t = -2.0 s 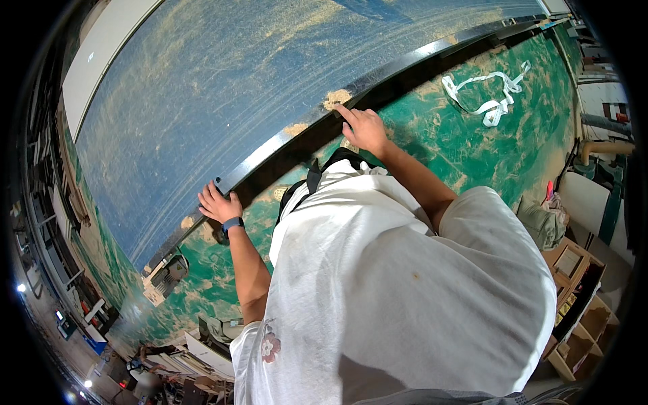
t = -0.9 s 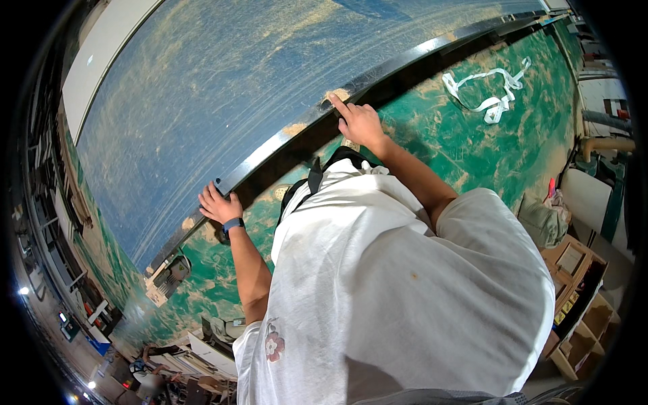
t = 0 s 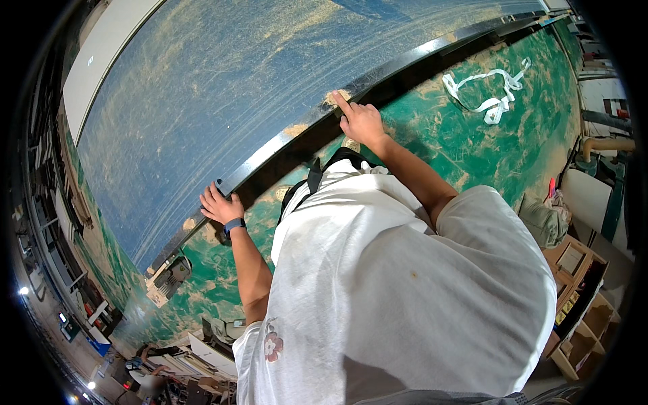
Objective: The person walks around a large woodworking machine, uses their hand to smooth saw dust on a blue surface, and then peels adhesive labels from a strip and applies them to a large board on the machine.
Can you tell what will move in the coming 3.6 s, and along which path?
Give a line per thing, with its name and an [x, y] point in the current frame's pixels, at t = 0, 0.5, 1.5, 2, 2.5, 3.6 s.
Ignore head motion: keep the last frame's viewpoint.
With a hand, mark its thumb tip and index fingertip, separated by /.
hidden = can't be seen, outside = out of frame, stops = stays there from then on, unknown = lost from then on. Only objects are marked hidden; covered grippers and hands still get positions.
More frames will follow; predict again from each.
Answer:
right hand: [346, 119]/[336, 92] [348, 117]/[338, 90] [350, 115]/[341, 89] [320, 148]/[297, 132] [317, 142]/[295, 123] [313, 144]/[291, 125]

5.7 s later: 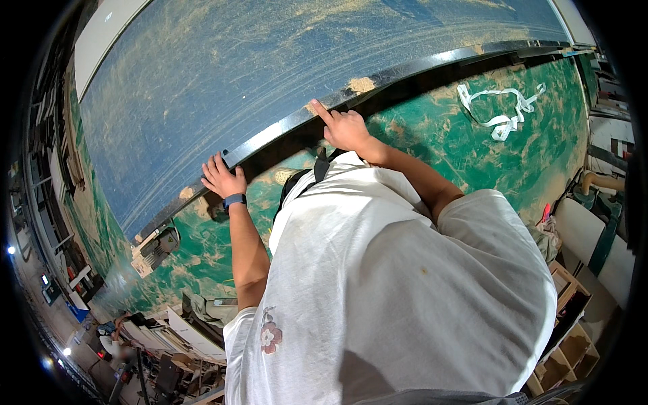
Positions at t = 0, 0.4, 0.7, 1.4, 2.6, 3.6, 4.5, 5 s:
right hand: [330, 128]/[316, 100] [339, 121]/[334, 89] [334, 125]/[324, 96] [330, 129]/[315, 102] [324, 131]/[309, 103] [335, 126]/[328, 95] [342, 119]/[340, 87] [371, 103]/[377, 72]

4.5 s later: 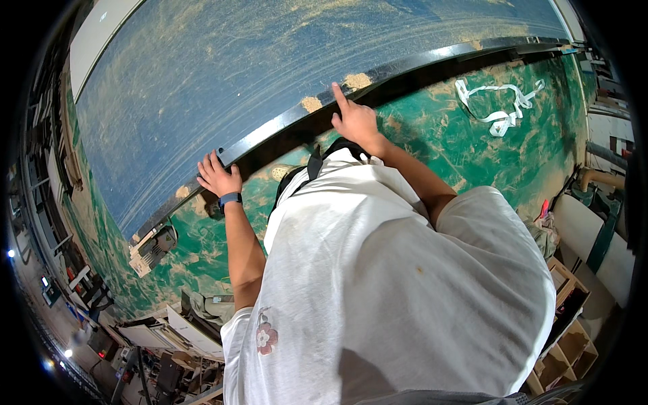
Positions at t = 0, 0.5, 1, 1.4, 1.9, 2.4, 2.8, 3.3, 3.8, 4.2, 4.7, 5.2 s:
right hand: [338, 116]/[336, 83] [367, 99]/[373, 68] [360, 105]/[361, 74] [359, 104]/[359, 73] [357, 107]/[353, 78] [361, 112]/[357, 90] [348, 112]/[340, 82] [353, 107]/[348, 77] [363, 100]/[364, 69] [362, 101]/[363, 71] [358, 103]/[354, 73] [357, 105]/[352, 76]

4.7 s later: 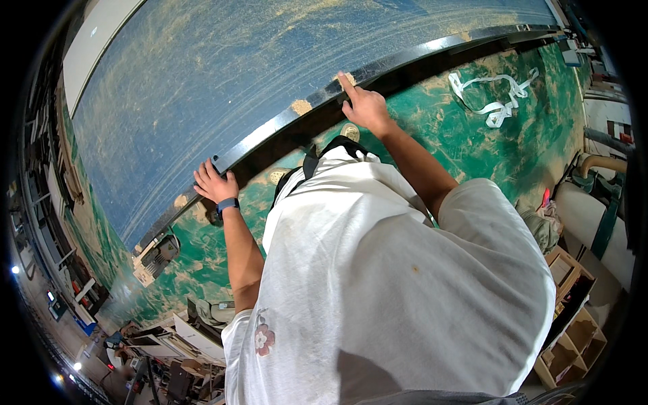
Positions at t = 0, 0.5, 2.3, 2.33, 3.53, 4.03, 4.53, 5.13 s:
larger sawdust pile: [346, 79] [348, 80] [304, 107] stops
small sawdust pile: [301, 106] [301, 106] [202, 182] [202, 183] [194, 188] [194, 189] [190, 191] [188, 193]
left hand: [228, 173]/[209, 159] [228, 173]/[209, 159] [213, 206]/[189, 188] [213, 206]/[189, 187] [213, 203]/[187, 186] [214, 202]/[188, 185] [215, 201]/[190, 182] [215, 199]/[191, 181]
right hand: [349, 103]/[343, 73] [348, 105]/[342, 76] [240, 188]/[222, 159] stops

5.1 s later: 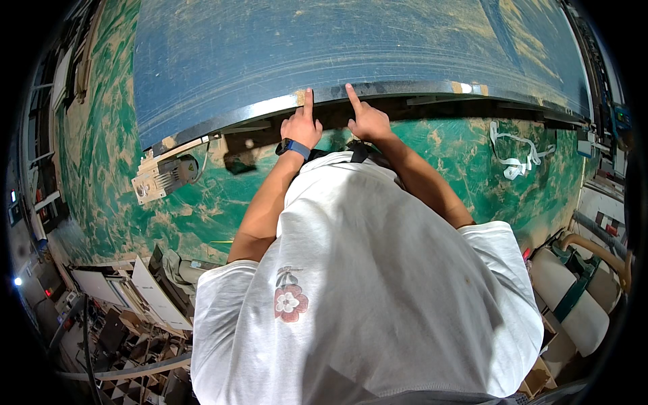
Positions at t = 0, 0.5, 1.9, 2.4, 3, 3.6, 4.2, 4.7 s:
left hand: [316, 122]/[305, 89] [310, 121]/[297, 89] [310, 124]/[297, 90] [307, 125]/[289, 94] [277, 128]/[251, 107] [199, 142]/[176, 131] [200, 148]/[174, 134] [196, 152]/[169, 135]
right hand: [353, 122]/[351, 85] [351, 123]/[353, 86] [313, 125]/[315, 89] [326, 122]/[329, 86] [323, 122]/[320, 87] [227, 143]/[219, 130] [206, 154]/[200, 131] [202, 159]/[194, 127]

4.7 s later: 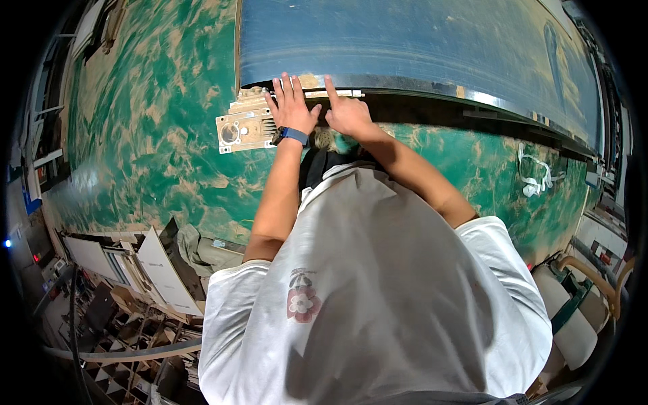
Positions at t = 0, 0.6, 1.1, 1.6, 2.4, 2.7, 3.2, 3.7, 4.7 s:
left hand: [318, 106]/[292, 76] [315, 107]/[298, 75] [312, 109]/[300, 75] [315, 107]/[304, 74] [313, 108]/[290, 80] [341, 135]/[340, 123] [386, 136]/[381, 134] [416, 150]/[410, 142] [520, 157]/[516, 150]
right hand: [332, 114]/[332, 77] [318, 111]/[322, 74] [316, 112]/[318, 74] [322, 108]/[328, 71] [435, 179]/[436, 182] [433, 178]/[435, 181] [450, 225]/[445, 227] [434, 250]/[427, 252] [482, 248]/[475, 249]

